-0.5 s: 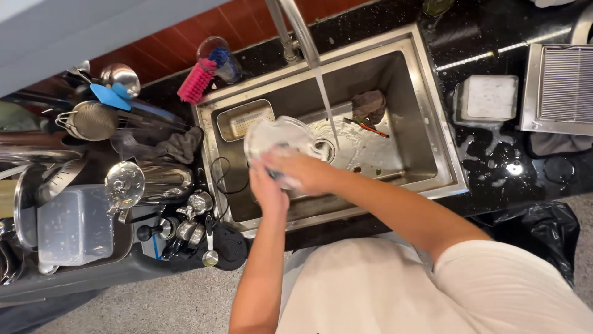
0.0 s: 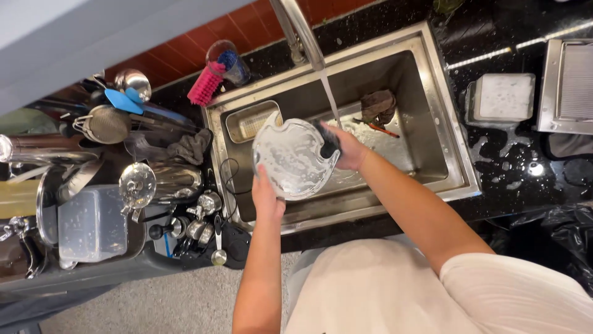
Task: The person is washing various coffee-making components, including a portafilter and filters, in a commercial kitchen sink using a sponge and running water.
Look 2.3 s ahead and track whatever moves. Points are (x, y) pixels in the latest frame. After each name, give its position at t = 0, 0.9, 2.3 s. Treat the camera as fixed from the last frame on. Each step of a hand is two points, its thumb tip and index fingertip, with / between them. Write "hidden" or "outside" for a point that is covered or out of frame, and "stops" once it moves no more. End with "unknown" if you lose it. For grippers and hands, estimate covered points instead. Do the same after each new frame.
clear plastic lid: (295, 160) (292, 161) (345, 117)
dark scouring sponge: (328, 142) (304, 143) (522, 103)
left hand: (257, 167)/(264, 158) (290, 156)/(305, 142) (329, 117)/(340, 119)
right hand: (321, 123)/(304, 131) (301, 147)/(303, 121) (407, 127)/(415, 103)

